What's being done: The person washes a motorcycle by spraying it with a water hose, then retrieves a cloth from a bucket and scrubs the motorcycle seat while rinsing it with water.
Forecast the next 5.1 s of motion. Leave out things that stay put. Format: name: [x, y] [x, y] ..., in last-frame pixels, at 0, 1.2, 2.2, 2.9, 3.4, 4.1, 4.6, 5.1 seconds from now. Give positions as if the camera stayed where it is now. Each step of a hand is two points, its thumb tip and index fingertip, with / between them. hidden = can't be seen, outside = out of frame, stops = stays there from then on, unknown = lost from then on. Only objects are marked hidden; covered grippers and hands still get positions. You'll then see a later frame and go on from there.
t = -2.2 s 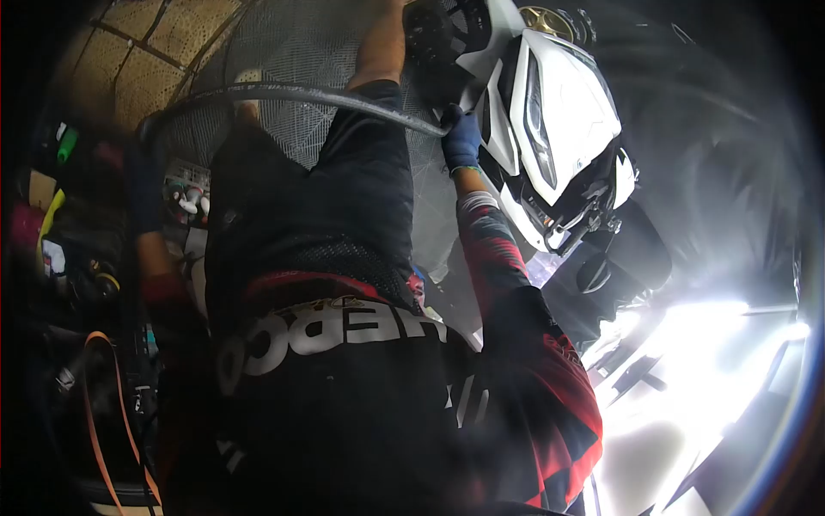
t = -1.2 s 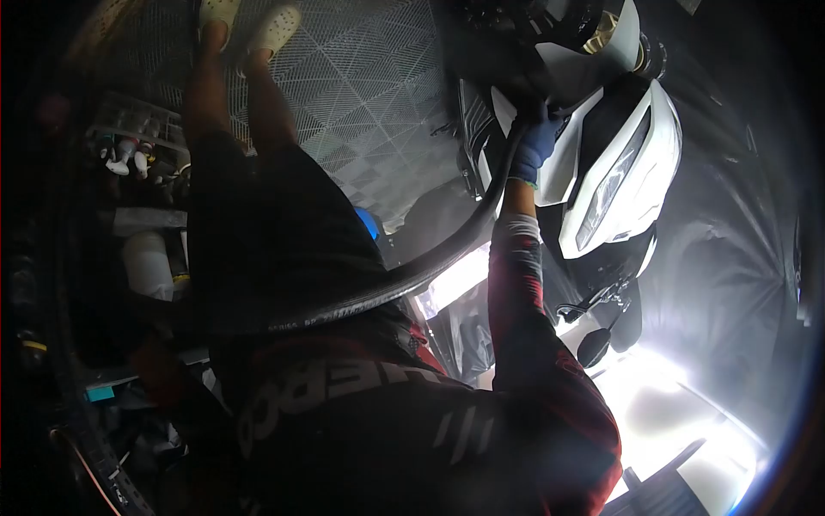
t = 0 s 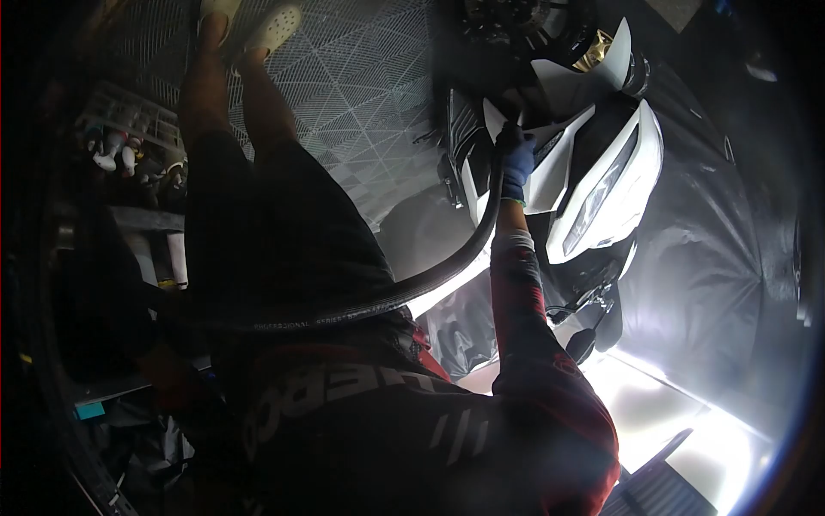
black water hose with nozzle: [374, 303] [380, 271] [369, 194] [410, 66] outside [346, 98] [418, 222] [693, 22]
left hand: [112, 212]/[98, 194] [117, 218]/[106, 191] [181, 173]/[197, 140] [128, 193]/[132, 157] [117, 171]/[117, 136] [118, 177]/[111, 146] [75, 179]/[73, 137] unknown
right hand: [498, 130]/[507, 123] [507, 121]/[506, 118] [502, 110]/[511, 103] [505, 100]/[508, 95] [482, 75]/[483, 75] [497, 97]/[504, 86] [580, 114]/[597, 105] [590, 159]/[595, 159]

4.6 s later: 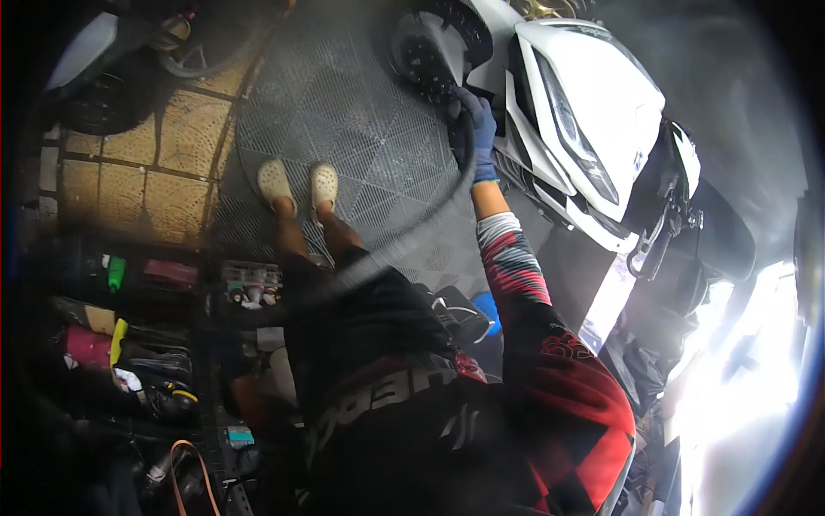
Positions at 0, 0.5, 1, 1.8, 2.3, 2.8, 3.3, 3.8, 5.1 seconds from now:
black water hose with nozzle: [380, 258] [274, 101] [358, 252] [450, 302] [472, 230] [477, 272] [445, 333] [452, 155] [468, 390]
left hand: [221, 294]/[215, 280] [161, 281]/[165, 265] [145, 229]/[160, 214] [230, 207]/[226, 194] [213, 296]/[220, 283] [231, 276]/[236, 266] [232, 246]/[234, 241] [240, 234]/[236, 232] [426, 340]/[431, 329]
right hand: [458, 104]/[456, 87] [482, 125]/[496, 118] [512, 224]/[507, 206] [651, 328]/[663, 323] [686, 257]/[687, 249] [632, 298]/[638, 290] [596, 291]/[609, 285] [650, 201]/[655, 191] [541, 310]/[547, 306]

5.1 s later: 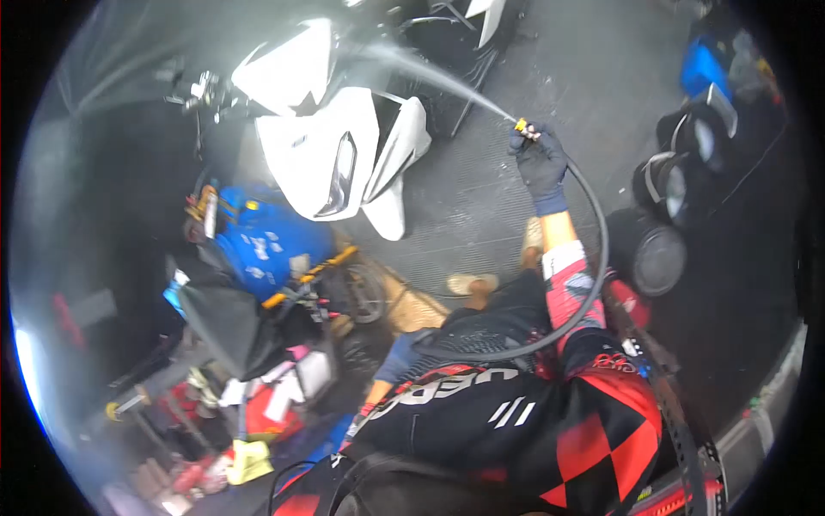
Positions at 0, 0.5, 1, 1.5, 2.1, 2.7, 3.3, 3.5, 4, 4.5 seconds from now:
black water hose with nozzle: [567, 326] [647, 277] [377, 300] [310, 313] [335, 314] [380, 329] [380, 299] [363, 270] [359, 269] [363, 275]
left hand: [432, 340]/[438, 327] [399, 282]/[405, 273] [364, 314]/[361, 302] [314, 316]/[317, 314] [341, 329]/[341, 324] [379, 329]/[371, 327] [389, 344]/[386, 343] [392, 349]/[390, 348] stops
right hand: [542, 132]/[532, 125] [555, 35]/[537, 30] [105, 239]/[113, 216] [194, 242]/[189, 234] [252, 257]/[255, 254] [270, 267]/[268, 265] [338, 235]/[338, 228] [339, 223]/[345, 217] [346, 241]/[349, 235] [355, 260]/[360, 257]

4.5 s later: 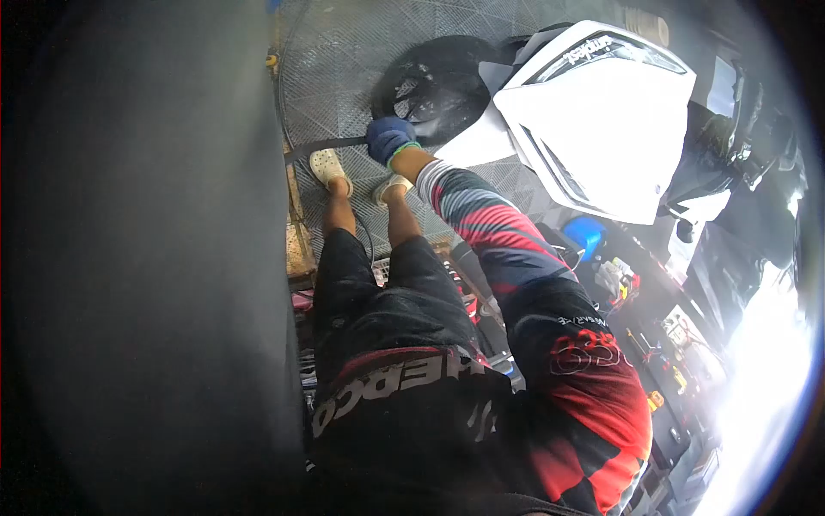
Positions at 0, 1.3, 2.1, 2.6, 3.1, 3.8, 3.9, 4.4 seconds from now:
black water hose with nozzle: [322, 144] [356, 0] outside hidden hidden outside outside outside
left hand: [275, 264]/[266, 255] [274, 242]/[265, 234] [331, 41]/[321, 52] outside unknown
right hand: [375, 140]/[376, 138] [459, 4]/[461, 2] unknown

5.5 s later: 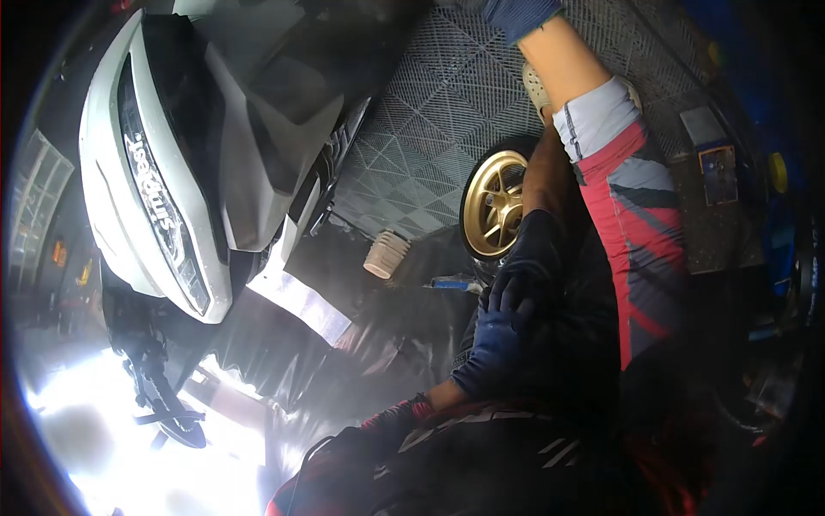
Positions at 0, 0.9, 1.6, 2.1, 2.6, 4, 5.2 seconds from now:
black water hose with nozzle: hidden [565, 112] [491, 418] [380, 210] [351, 296] [299, 223] [301, 303]

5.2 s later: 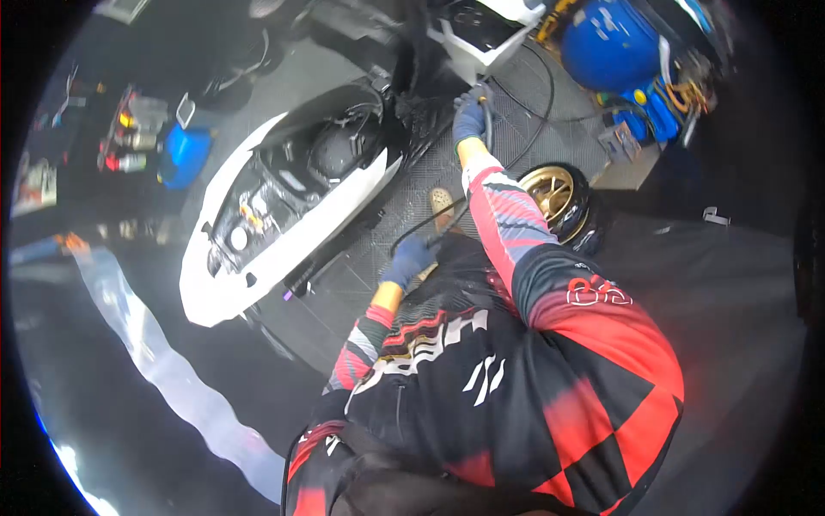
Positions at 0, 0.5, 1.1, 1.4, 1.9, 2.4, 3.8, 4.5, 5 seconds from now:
black water hose with nozzle: [489, 133] [477, 115] [444, 95] [446, 98] [472, 121] [499, 140] [478, 147] [476, 145] [499, 153]
left hand: [443, 242]/[437, 233] [447, 216]/[444, 207] [429, 205]/[431, 192] [429, 207]/[433, 194] [439, 215]/[440, 207] [446, 214]/[449, 206] [417, 222]/[424, 214] [421, 227]/[426, 221] [447, 217]/[451, 211]
right hand: [455, 93]/[457, 87] [467, 71]/[469, 68] [429, 43]/[431, 38] [427, 46]/[428, 42] [462, 64]/[464, 61] [498, 85]/[498, 83] [495, 99]/[494, 96] [494, 95]/[489, 93] [501, 107]/[496, 105]

